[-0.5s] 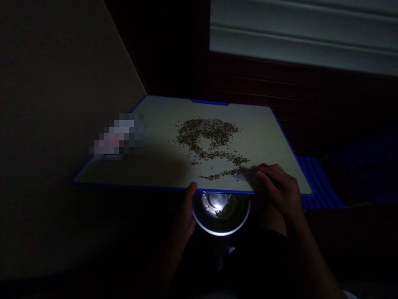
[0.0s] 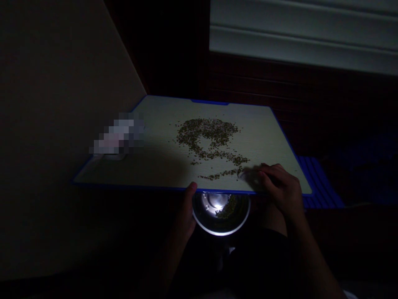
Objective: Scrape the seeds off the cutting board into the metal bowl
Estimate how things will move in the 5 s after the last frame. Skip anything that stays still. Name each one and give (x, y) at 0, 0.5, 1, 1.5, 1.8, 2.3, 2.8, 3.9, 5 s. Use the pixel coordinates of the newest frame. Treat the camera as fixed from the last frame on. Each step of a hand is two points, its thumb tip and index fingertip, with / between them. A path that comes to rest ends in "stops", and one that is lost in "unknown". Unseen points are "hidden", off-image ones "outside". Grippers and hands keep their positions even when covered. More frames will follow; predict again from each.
clear plastic protractor-like scraper: (248, 176) (245, 177) (245, 178) (242, 182) (242, 184) (242, 173) (239, 165) (246, 177) (245, 173)
right hand: (260, 175)/(254, 173) (257, 178)/(253, 176) (257, 178)/(252, 177) (254, 183)/(250, 182) (253, 185)/(250, 183) (254, 175)/(247, 172) (250, 165)/(245, 164) (258, 178)/(254, 177) (259, 174)/(255, 173)

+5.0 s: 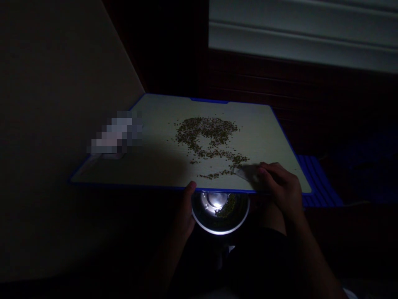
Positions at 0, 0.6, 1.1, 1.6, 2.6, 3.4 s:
clear plastic protractor-like scraper: (245, 172) (244, 175) (240, 182) (247, 170) (239, 181) (242, 170)
right hand: (259, 173)/(254, 172) (255, 175)/(250, 174) (251, 183)/(247, 180) (257, 170)/(253, 168) (251, 181)/(246, 178) (253, 171)/(248, 169)

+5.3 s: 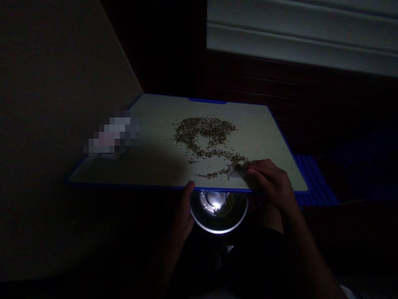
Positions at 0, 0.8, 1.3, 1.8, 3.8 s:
clear plastic protractor-like scraper: (238, 173) (236, 180) (239, 174) (236, 175) (226, 179)
right hand: (250, 172)/(244, 170) (247, 180)/(242, 179) (250, 174)/(245, 172) (247, 176)/(242, 174) (236, 177)/(230, 175)

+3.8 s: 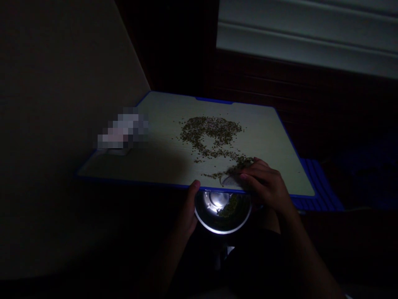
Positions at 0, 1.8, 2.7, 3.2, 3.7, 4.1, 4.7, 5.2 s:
clear plastic protractor-like scraper: (232, 180) (229, 177) (229, 181) (226, 180) (227, 182) (261, 155) (236, 168) (229, 171)
metal bowl: (223, 208) hidden (223, 209) (223, 209) (223, 208) (223, 209) (219, 206) (214, 203)
right hand: (242, 178)/(236, 176) (241, 177)/(235, 174) (240, 182)/(234, 181) (238, 180)/(231, 179) (240, 183)/(234, 183) (271, 160)/(268, 155) (248, 174)/(248, 169) (239, 178)/(237, 172)

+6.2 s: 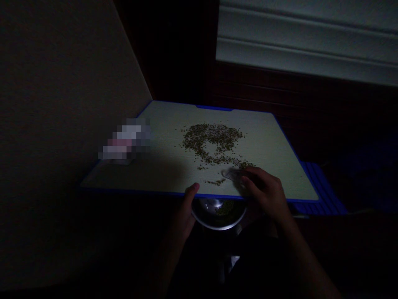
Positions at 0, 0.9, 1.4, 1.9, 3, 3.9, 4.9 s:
clear plastic protractor-like scraper: (232, 174) (231, 176) (233, 176) (233, 176) (232, 185) (231, 189) (234, 181)
left hand: (198, 184)/(198, 180) (203, 187)/(204, 185) (204, 188)/(206, 188) (204, 187)/(207, 186) (203, 188)/(205, 189) (205, 189)/(205, 187) (204, 189)/(204, 184)
right hand: (243, 179)/(241, 173) (242, 183)/(239, 176) (242, 181)/(239, 174) (243, 182)/(239, 176) (241, 187)/(236, 183) (241, 192)/(237, 189) (242, 184)/(238, 178)

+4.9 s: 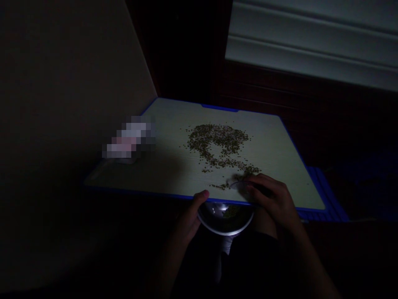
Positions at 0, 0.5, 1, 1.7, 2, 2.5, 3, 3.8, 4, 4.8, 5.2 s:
clear plastic protractor-like scraper: (239, 186) (238, 189) (237, 196) (235, 184) (236, 180) (237, 178) (237, 181) (236, 189) (236, 191) (234, 180) (234, 181)
right hand: (248, 189)/(243, 183) (247, 192)/(241, 187) (246, 196)/(241, 192) (246, 190)/(240, 183) (247, 187)/(242, 181) (247, 184)/(243, 178) (247, 187)/(243, 181) (245, 193)/(240, 186) (245, 195)/(240, 189) (247, 186)/(241, 180) (245, 187)/(238, 182)

